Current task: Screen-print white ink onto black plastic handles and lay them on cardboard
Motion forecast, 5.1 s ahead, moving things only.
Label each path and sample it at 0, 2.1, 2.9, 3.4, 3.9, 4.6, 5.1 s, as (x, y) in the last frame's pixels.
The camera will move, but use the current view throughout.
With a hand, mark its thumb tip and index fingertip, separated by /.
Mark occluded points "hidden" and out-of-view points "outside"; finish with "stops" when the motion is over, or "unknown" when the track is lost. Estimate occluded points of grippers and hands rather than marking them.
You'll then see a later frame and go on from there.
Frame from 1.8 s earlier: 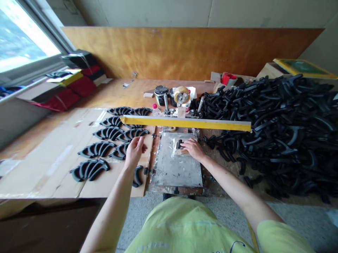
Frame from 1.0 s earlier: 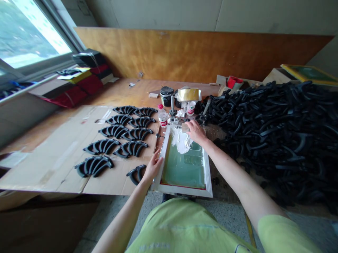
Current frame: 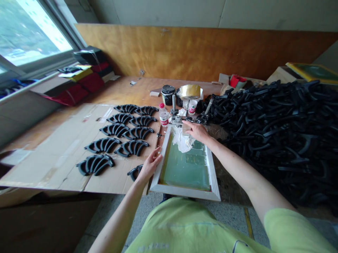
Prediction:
screen printing frame with yellow edge: (186, 160) (189, 156) (186, 160) (186, 161) (196, 126) (193, 126) (193, 126)
small wooden squeegee: (186, 129) (188, 122) (187, 143) (186, 127) (190, 115) stops
curved black plastic handle: hidden hidden hidden hidden (190, 147) (118, 189) (118, 185)
curved black plastic handle: hidden hidden hidden hidden hidden (221, 146) (194, 147)
left hand: (163, 155)/(161, 148) (156, 141)/(163, 143) (163, 160)/(162, 154) (161, 154)/(161, 149) (159, 129)/(165, 129) (121, 184)/(125, 191) (135, 157)/(136, 163)
right hand: (187, 132)/(183, 123) (212, 142)/(207, 137) (192, 147)/(188, 149) (190, 129)/(186, 119) (194, 149)/(192, 146) (224, 149)/(222, 144) (200, 150)/(195, 147)

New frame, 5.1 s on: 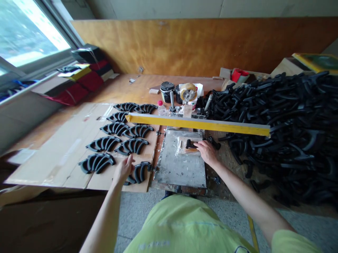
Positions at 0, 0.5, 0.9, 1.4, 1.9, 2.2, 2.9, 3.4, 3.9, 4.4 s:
screen printing frame with yellow edge: (193, 123) (190, 143) (186, 158) (186, 158) (186, 159) (192, 142) (207, 118) stops
small wooden squeegee: (187, 111) (187, 111) (185, 126) (187, 141) (185, 128) (187, 111) stops
large cardboard sheet: (88, 146) (88, 146) (88, 146) (88, 146) (88, 146) (88, 146) (88, 146) (88, 146) (88, 146) (80, 147)
curved black plastic handle: (117, 183) (117, 180) (117, 180) (117, 180) (117, 180) (117, 180) (117, 180) (111, 186) (113, 172) (115, 174)
curved black plastic handle: (193, 145) hidden hidden hidden hidden hidden (149, 169) (142, 167) (138, 161) (136, 164)
left hand: (134, 156)/(136, 162) (148, 129)/(161, 132) (163, 157)/(161, 150) (162, 157)/(162, 152) (161, 156)/(160, 149) (149, 130)/(157, 132) (141, 165)/(147, 171) (113, 184)/(118, 192) (112, 173)/(116, 179) (87, 198)/(93, 203)
right hand: (199, 148)/(195, 144) (208, 140)/(203, 136) (187, 129)/(186, 125) (192, 145)/(188, 147) (186, 132)/(182, 125) (212, 121)/(210, 119) (151, 174)/(149, 169) (136, 183)/(141, 177) (133, 175)/(133, 169) (143, 190)/(140, 185)

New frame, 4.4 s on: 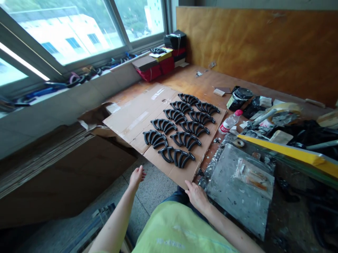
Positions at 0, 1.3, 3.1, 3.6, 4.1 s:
large cardboard sheet: (161, 126) (123, 104) (135, 107) (131, 99) (156, 110)
left hand: (143, 165)/(145, 170) (90, 118)/(85, 117) unknown
right hand: (188, 190)/(185, 182) (182, 170)/(188, 162) (199, 123)/(196, 124) (206, 90)/(206, 92) (204, 121)/(207, 118)

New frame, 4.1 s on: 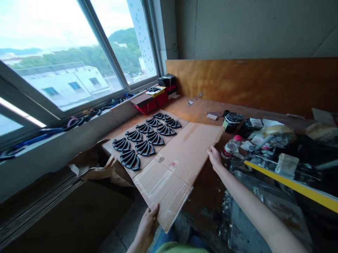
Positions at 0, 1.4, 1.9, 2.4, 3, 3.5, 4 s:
screen printing frame with yellow edge: (290, 186) (290, 186) (290, 186) (290, 186) (290, 186) outside (289, 240)
small wooden squeegee: (287, 165) (287, 165) (287, 165) (287, 165) (287, 165) (287, 165) (282, 188)
large cardboard sheet: (163, 153) (178, 163) stops
right hand: (207, 149)/(209, 146) outside outside outside (292, 223)/(278, 212) outside (281, 191)/(281, 189)

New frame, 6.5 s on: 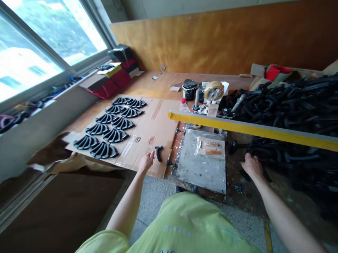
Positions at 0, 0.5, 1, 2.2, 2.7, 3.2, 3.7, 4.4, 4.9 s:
screen printing frame with yellow edge: (238, 125) (238, 125) (218, 155) (209, 161) (242, 127) (236, 127) stops
small wooden squeegee: (212, 110) (212, 110) (212, 110) (210, 125) (212, 112) stops
curved black plastic handle: (250, 156) (210, 146) hidden hidden (211, 147) (164, 158) (159, 153) hidden hidden
right hand: (242, 161)/(247, 158) (217, 149)/(211, 145) unknown

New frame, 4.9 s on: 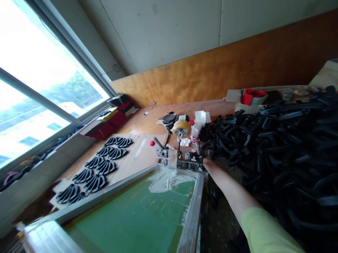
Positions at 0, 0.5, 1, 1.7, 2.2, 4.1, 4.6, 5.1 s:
curved black plastic handle: hidden hidden (154, 234) (154, 235) (153, 235) (192, 230) (113, 225) (128, 204)
small white wiping cloth: hidden (212, 170) (171, 221) (167, 252) (164, 226) hidden hidden hidden

